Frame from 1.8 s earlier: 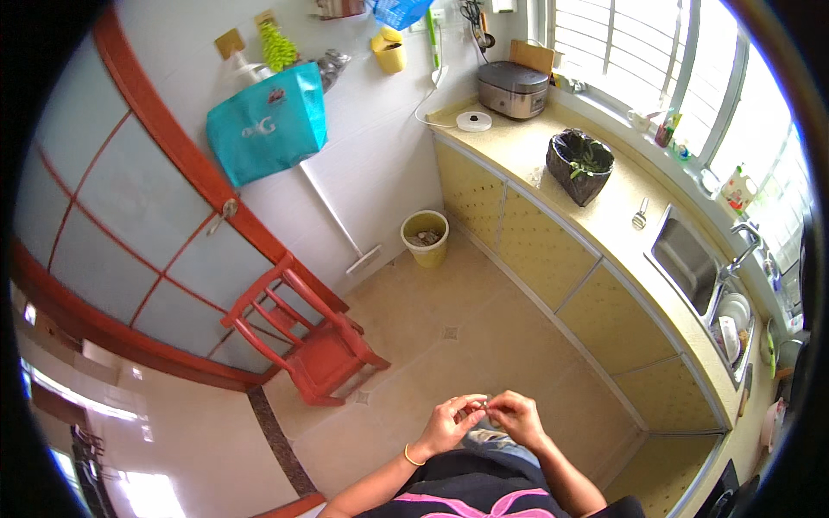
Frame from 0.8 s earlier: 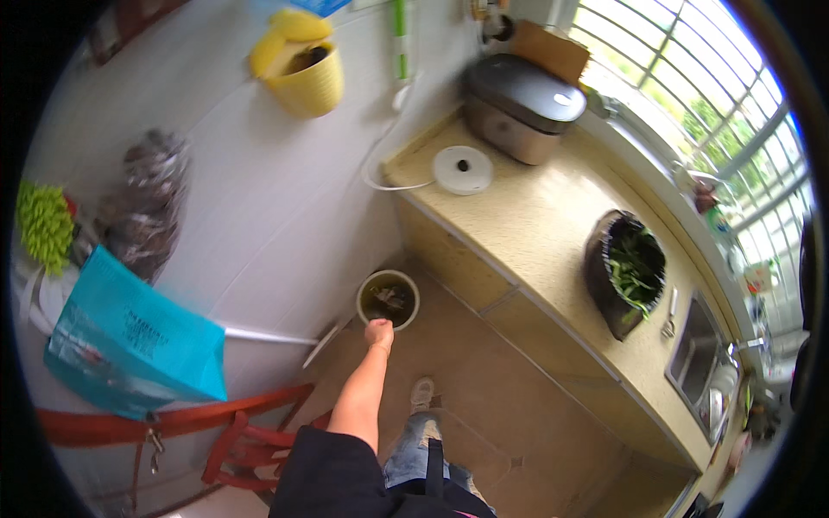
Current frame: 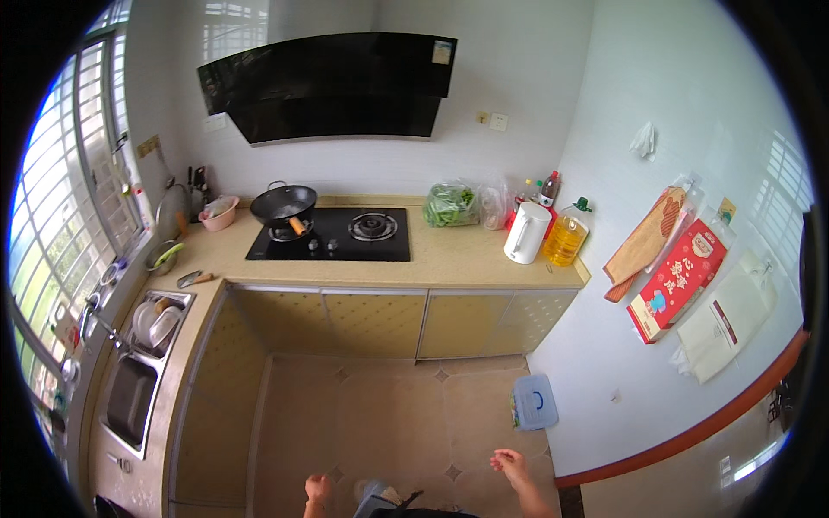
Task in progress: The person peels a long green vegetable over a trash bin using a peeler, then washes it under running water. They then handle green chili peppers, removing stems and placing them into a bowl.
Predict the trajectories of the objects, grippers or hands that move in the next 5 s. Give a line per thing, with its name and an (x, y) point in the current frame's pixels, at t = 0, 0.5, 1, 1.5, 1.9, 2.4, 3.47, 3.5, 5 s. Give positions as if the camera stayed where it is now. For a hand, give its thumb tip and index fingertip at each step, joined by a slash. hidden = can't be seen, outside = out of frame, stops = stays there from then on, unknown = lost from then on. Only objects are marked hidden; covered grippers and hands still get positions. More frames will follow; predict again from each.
large green pepper: hidden hidden hidden hidden hidden (480, 218) (474, 208) (472, 210) (457, 253)
left hand: (327, 479)/(329, 480) (369, 324)/(366, 326) (470, 214)/(469, 213) (447, 213)/(441, 199) (439, 226)/(437, 235) (455, 233)/(460, 233) (459, 219)/(463, 225) (461, 217)/(466, 222) (461, 254)/(455, 263)
right hand: (503, 455)/(500, 453) (530, 344)/(529, 342) (505, 224)/(504, 221) (483, 217)/(487, 209) (490, 223)/(494, 215) (478, 232)/(480, 229) (492, 206)/(493, 206) (491, 209)/(491, 209) (487, 215)/(485, 214)

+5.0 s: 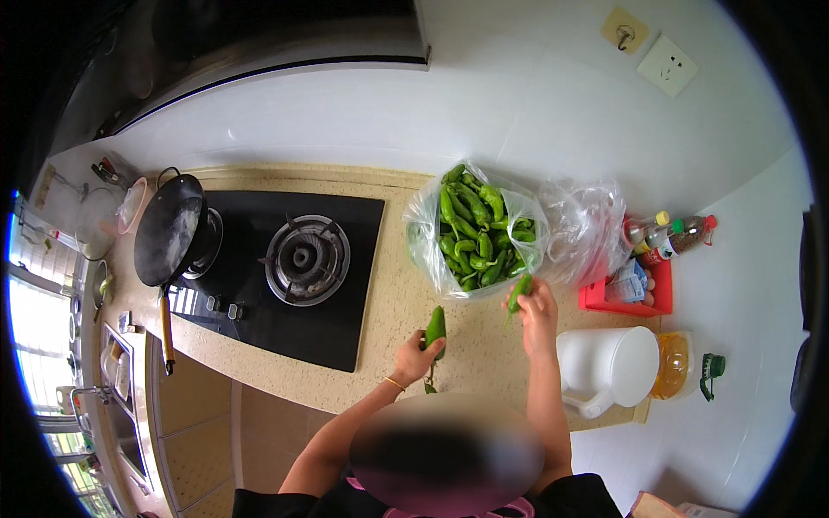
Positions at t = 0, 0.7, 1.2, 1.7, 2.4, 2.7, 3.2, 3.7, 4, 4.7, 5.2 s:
large green pepper: (435, 332) (414, 235) (478, 195) (468, 191) stops
bunch of small green chili peppers: (519, 293) (498, 256) (535, 249) (542, 250) (526, 227) (544, 237) (439, 348) (411, 339) (405, 346) (420, 350) (421, 357)
left hand: (441, 341)/(430, 340) (428, 244)/(423, 248) (487, 210)/(459, 190) (481, 253)/(475, 229) (473, 243)/(457, 222) (476, 257)/(465, 231) (437, 328)/(455, 326) (396, 311)/(423, 317) (397, 315)/(421, 322) (418, 331)/(438, 319) (420, 336)/(438, 322)
right hand: (518, 297)/(519, 279) (490, 267)/(506, 231) (536, 249)/(542, 227) (553, 247)/(554, 232) (529, 235)/(536, 218) (545, 243)/(555, 230) (442, 357)/(452, 329) (520, 223)/(527, 207) (529, 202)/(534, 193) (494, 288)/(503, 276) (533, 252)/(538, 246)

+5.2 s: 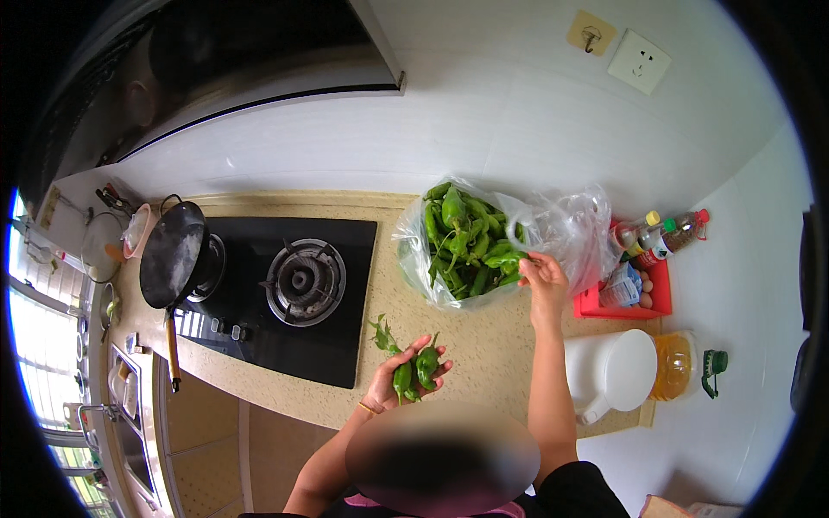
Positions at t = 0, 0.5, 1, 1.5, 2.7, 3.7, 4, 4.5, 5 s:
bunch of small green chili peppers: (414, 370) (414, 368) (407, 372) (423, 357) (387, 368) (397, 371) (391, 373) (424, 355) (415, 364)
left hand: (413, 351)/(431, 337) (411, 342)/(425, 342) (402, 348)/(414, 354) (413, 338)/(429, 330) (374, 346)/(396, 331) (380, 359)/(410, 339) (373, 363)/(401, 343) (425, 344)/(443, 325) (407, 347)/(427, 347)
right hand: (522, 264)/(527, 257) (473, 301)/(475, 293) (486, 269)/(489, 271) (455, 343)/(452, 352) (443, 294)/(446, 274) (485, 286)/(480, 277) (488, 290)/(479, 283) (462, 327)/(465, 312) (477, 299)/(474, 295)

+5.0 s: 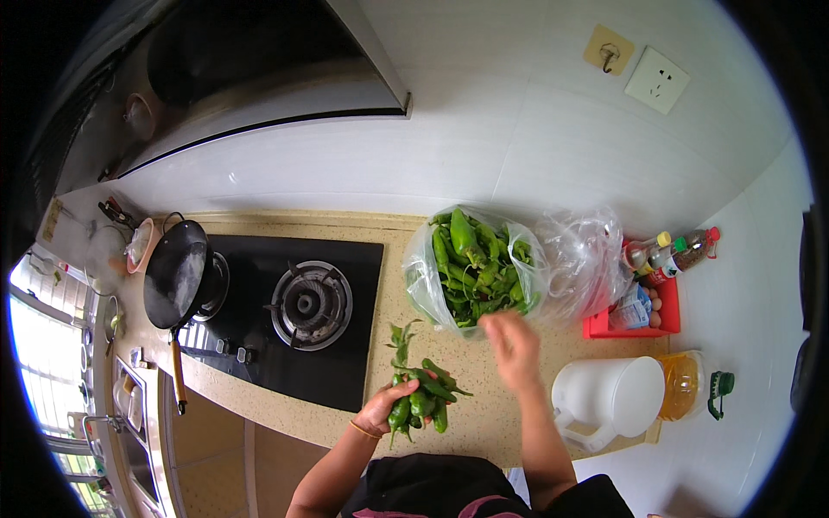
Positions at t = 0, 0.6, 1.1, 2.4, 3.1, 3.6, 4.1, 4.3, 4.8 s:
bunch of small green chili peppers: (422, 395) (404, 397) (430, 378) (377, 418) outside outside outside outside (158, 461)
left hand: (415, 379)/(435, 377) (393, 380)/(414, 375) (430, 363)/(445, 358) (352, 404)/(382, 391) outside outside outside outside (150, 455)/(156, 454)
right hand: (485, 330)/(482, 326) (505, 298)/(508, 284) (461, 352)/(460, 347) (406, 389)/(404, 381) (205, 508)/(203, 505) (140, 456)/(141, 456) (128, 451)/(129, 450) (150, 456)/(148, 452) (123, 432)/(118, 427)

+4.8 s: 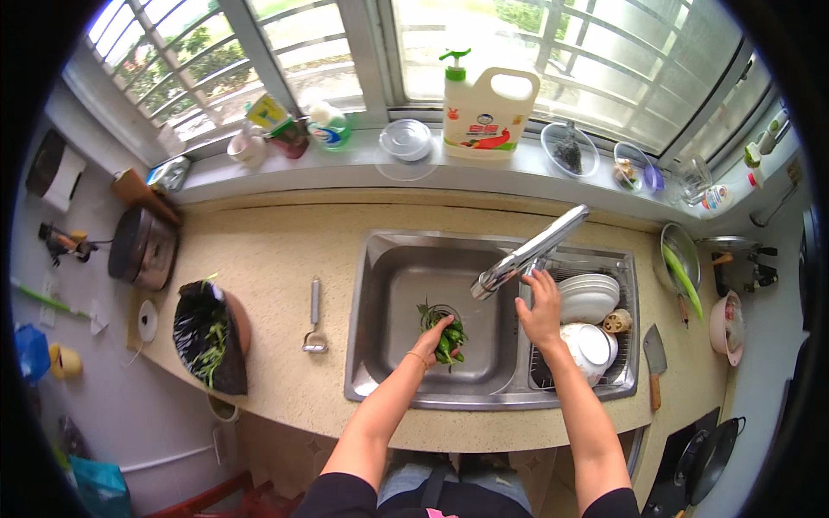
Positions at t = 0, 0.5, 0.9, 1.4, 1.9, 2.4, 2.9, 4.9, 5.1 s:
bunch of small green chili peppers: (447, 338) (457, 335) (448, 322) (448, 318) (466, 300) (455, 312) (418, 334) (338, 279) (336, 284)
chrome faucet lever: (528, 271) (544, 283) (544, 283) (536, 282) (529, 284) (529, 284) (541, 275) stops
left hand: (452, 318)/(456, 327) (463, 311)/(466, 319) (451, 298)/(463, 309) (447, 287)/(456, 299) (467, 289)/(473, 291) (463, 287)/(460, 291) (435, 322)/(430, 322) (346, 268)/(348, 267) (348, 274)/(353, 275)
right hand: (523, 300)/(528, 280) (540, 356)/(542, 354) (493, 348)/(498, 336) (536, 290)/(542, 282) (484, 288)/(473, 283) (515, 290)/(514, 290) (544, 282)/(551, 276) (520, 516)/(517, 510) (586, 480)/(580, 479)

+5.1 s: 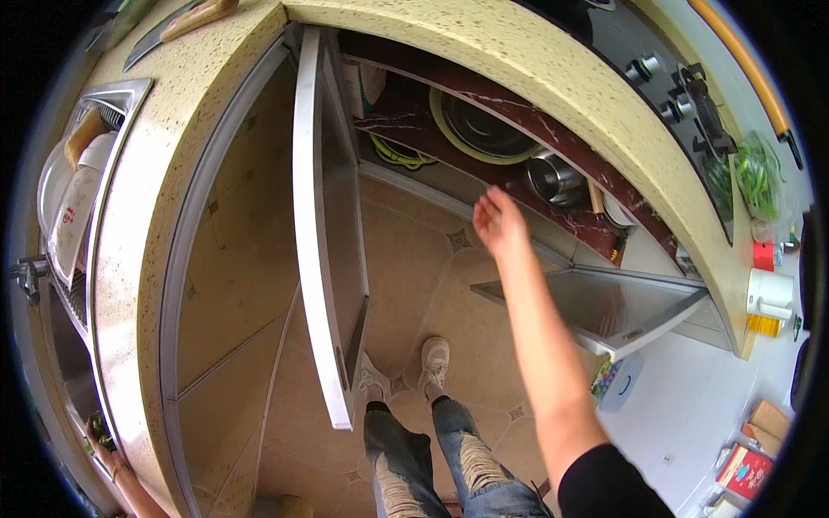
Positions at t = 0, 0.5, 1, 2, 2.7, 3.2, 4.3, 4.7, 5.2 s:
bunch of small green chili peppers: (100, 433) (108, 436) (109, 428) (84, 435) (116, 349) (116, 349) hidden hidden hidden
stainless steel bowl: (484, 124) (490, 120) (481, 130) (61, 414) (96, 369) (94, 378) hidden hidden hidden
metal-edged yellow cabinet door: (329, 227) (329, 227) (329, 227) (329, 227) (329, 227) (329, 227) (530, 160) (627, 177) (627, 177)
right hand: (497, 187)/(490, 195) (512, 147)/(507, 155) (517, 153)/(510, 159) (97, 419)/(92, 383) (128, 364)/(133, 329) (560, 410)/(566, 393) (696, 343)/(689, 330) (787, 306)/(784, 296) (769, 214)/(768, 206)

